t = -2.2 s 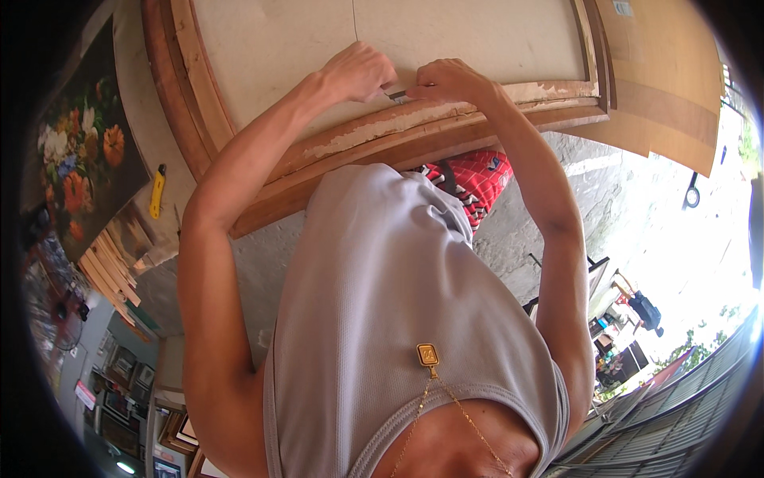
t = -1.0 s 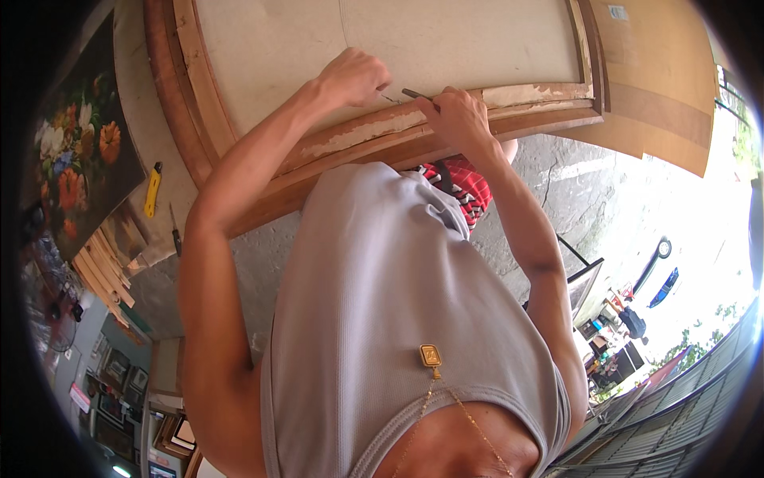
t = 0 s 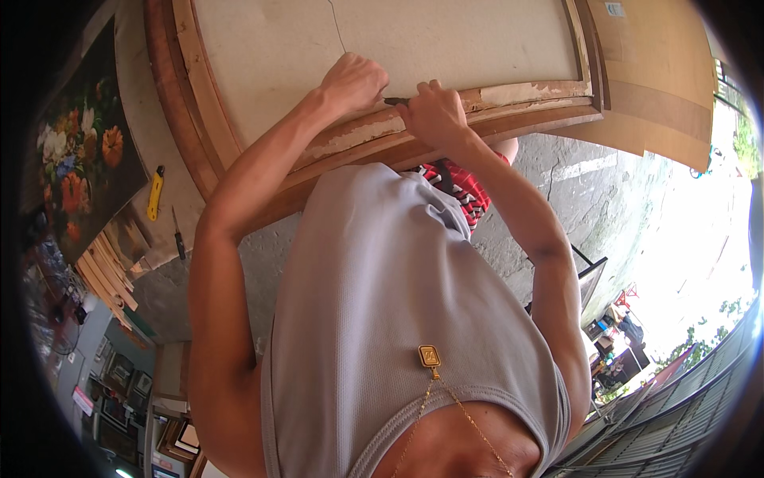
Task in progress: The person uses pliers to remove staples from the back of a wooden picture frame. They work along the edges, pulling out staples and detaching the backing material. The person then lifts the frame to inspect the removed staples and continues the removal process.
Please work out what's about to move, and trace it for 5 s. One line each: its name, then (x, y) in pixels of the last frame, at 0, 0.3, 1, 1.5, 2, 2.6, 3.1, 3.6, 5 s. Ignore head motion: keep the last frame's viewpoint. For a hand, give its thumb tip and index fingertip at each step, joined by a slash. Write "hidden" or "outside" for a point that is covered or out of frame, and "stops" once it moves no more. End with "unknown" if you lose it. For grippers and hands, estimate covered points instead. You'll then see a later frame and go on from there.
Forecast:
dark metal pliers: (402, 102) (402, 105) (404, 99) (399, 98) (402, 104) (411, 97) (405, 93) (399, 92) (397, 123)
right hand: (399, 110)/(420, 113) (397, 115)/(416, 118) (404, 105)/(422, 109) (406, 112)/(415, 110) (402, 120)/(413, 118) (412, 101)/(433, 102) (409, 99)/(426, 92) (405, 96)/(420, 85) (407, 113)/(390, 138)

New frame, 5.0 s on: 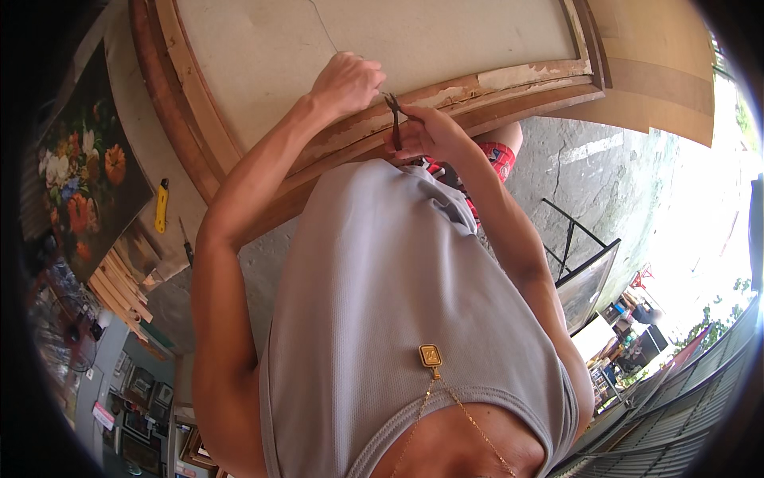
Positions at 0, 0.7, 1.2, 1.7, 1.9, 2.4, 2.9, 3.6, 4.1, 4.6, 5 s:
dark metal pliers: (395, 116) (395, 114) (402, 112) (393, 118) (371, 113) (361, 114) (376, 104) (385, 117) (391, 114) (399, 112) (389, 114)
thin metal wire: (322, 23) (326, 24) (336, 18) (326, 5) (316, 7) (290, 12) (295, 11) (302, 9) (311, 7) (324, 7) (306, 13)
right hand: (404, 105)/(390, 132) (402, 103)/(394, 124) (402, 98)/(420, 115) (393, 104)/(389, 125) (382, 107)/(370, 129) (369, 104)/(351, 123) (374, 106)/(361, 117) (393, 109)/(382, 123) (394, 104)/(390, 122) (396, 99)/(395, 113) (391, 101)/(390, 120)

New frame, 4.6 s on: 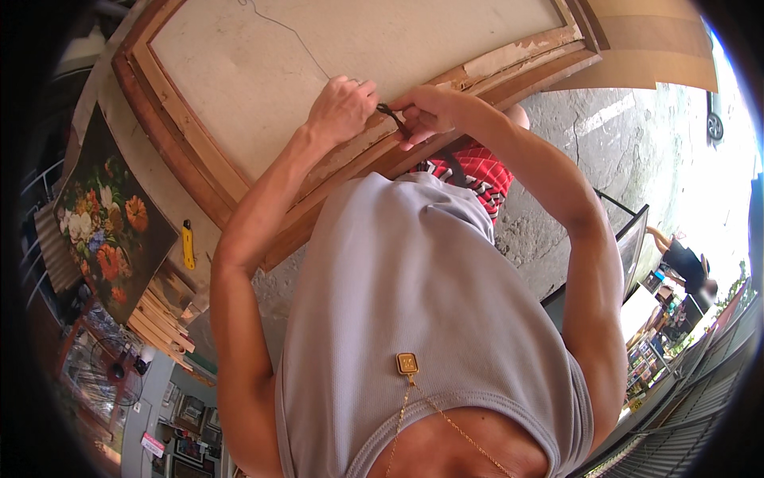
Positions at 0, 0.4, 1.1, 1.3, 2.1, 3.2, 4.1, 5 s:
dark metal pliers: (395, 118) (386, 123) (389, 118) (393, 116) (388, 127) (395, 98) (384, 90) (405, 111)
thin metal wire: (296, 33) (281, 43) (285, 41) (286, 41) (292, 43) (276, 59) (286, 62) (281, 81)
right hand: (389, 106)/(391, 121) (384, 109)/(388, 129) (387, 103)/(404, 123) (389, 102)/(399, 121) (386, 113)/(387, 134) (397, 101)/(420, 100) (394, 98)/(404, 76) (402, 119)/(423, 115)

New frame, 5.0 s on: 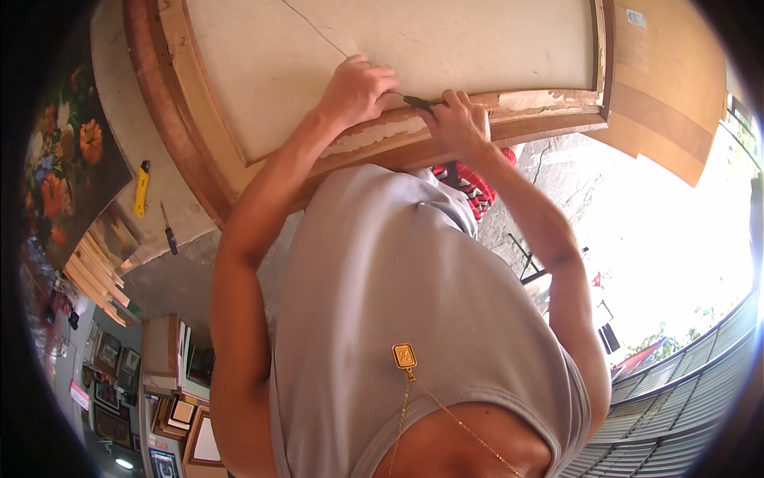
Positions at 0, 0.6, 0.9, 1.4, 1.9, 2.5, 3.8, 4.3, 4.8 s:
dark metal pliers: (424, 105) (409, 120) (413, 119) (413, 120) (414, 119) (410, 119) (401, 111) (397, 115) (394, 119)
thin metal wire: (313, 25) (331, 14) (326, 17) (319, 18) (320, 20) (313, 30) (306, 36) (302, 28) (304, 23)
left hand: (393, 92)/(386, 92) (396, 88)/(387, 88) (396, 91)/(387, 89) (395, 90)/(388, 91) (397, 92)/(390, 93) (398, 105)/(394, 108) (400, 103)/(396, 102) (395, 98)/(391, 97) (392, 92)/(389, 92)
right hand: (419, 113)/(438, 116) (421, 111)/(405, 134) (423, 110)/(403, 127) (422, 109)/(404, 135) (420, 106)/(410, 129) (419, 108)/(409, 124) (409, 102)/(401, 115) (406, 104)/(392, 114) (404, 110)/(397, 135)

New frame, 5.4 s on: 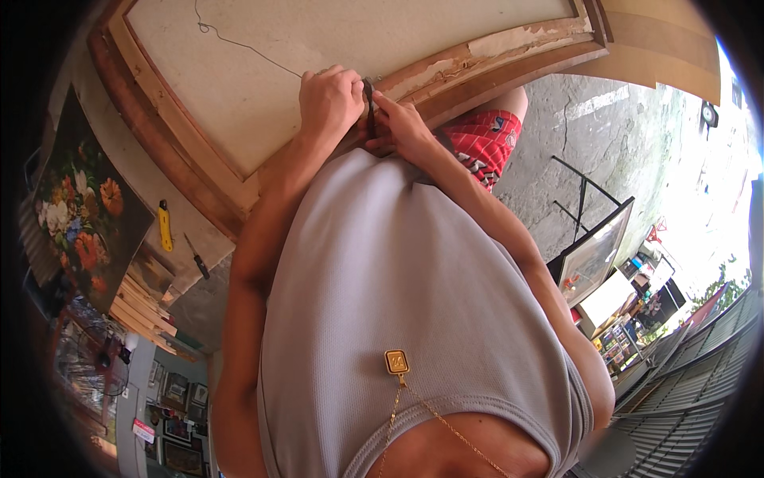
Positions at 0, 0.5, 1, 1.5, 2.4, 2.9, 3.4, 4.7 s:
dark metal pliers: (370, 103) (369, 97) (369, 92) (392, 77) (383, 72) stops
thin metal wire: (254, 50) (258, 57) (261, 59) (257, 59) (273, 67) (275, 69) (280, 69) (282, 69)
left hand: (360, 81)/(356, 83) (363, 89)/(358, 90) stops
right hand: (377, 92)/(385, 121) (376, 92)/(369, 117) (374, 89)/(368, 114) (395, 82)/(419, 88) (387, 73)/(406, 54) (385, 75)/(397, 52) (391, 82)/(409, 62) (388, 74)/(403, 51)

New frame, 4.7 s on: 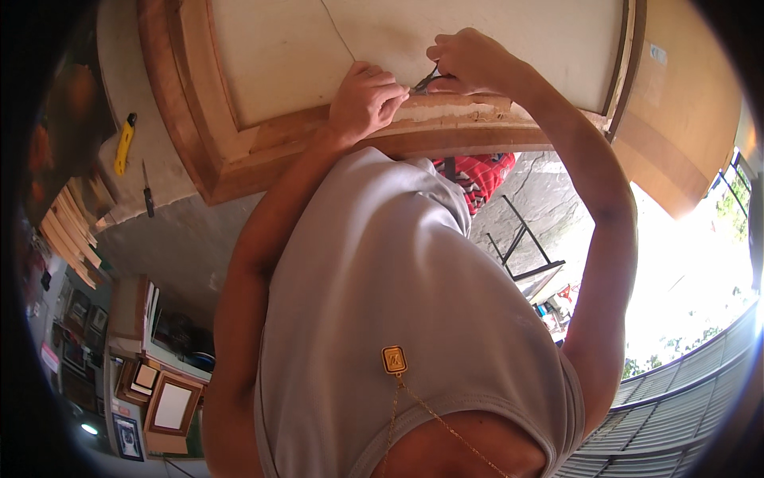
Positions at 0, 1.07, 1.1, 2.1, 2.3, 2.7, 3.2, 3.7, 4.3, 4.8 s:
dark metal pliers: (430, 79) (441, 97) (448, 98) (436, 106) (436, 106) (432, 107) (428, 105) (445, 103) (439, 90) (442, 90)
left hand: (404, 96)/(404, 92) (409, 80)/(404, 76) (409, 80)/(404, 76) (402, 85)/(401, 83) (402, 87)/(401, 84) (403, 87)/(400, 86) stops
right hand: (433, 88)/(456, 73) (435, 102)/(445, 113) (439, 102)/(447, 115) (442, 93)/(443, 123) (441, 92)/(447, 123) (438, 97)/(445, 123) (441, 96)/(448, 126) (449, 94)/(446, 124) (444, 95)/(460, 101) (443, 99)/(457, 105)

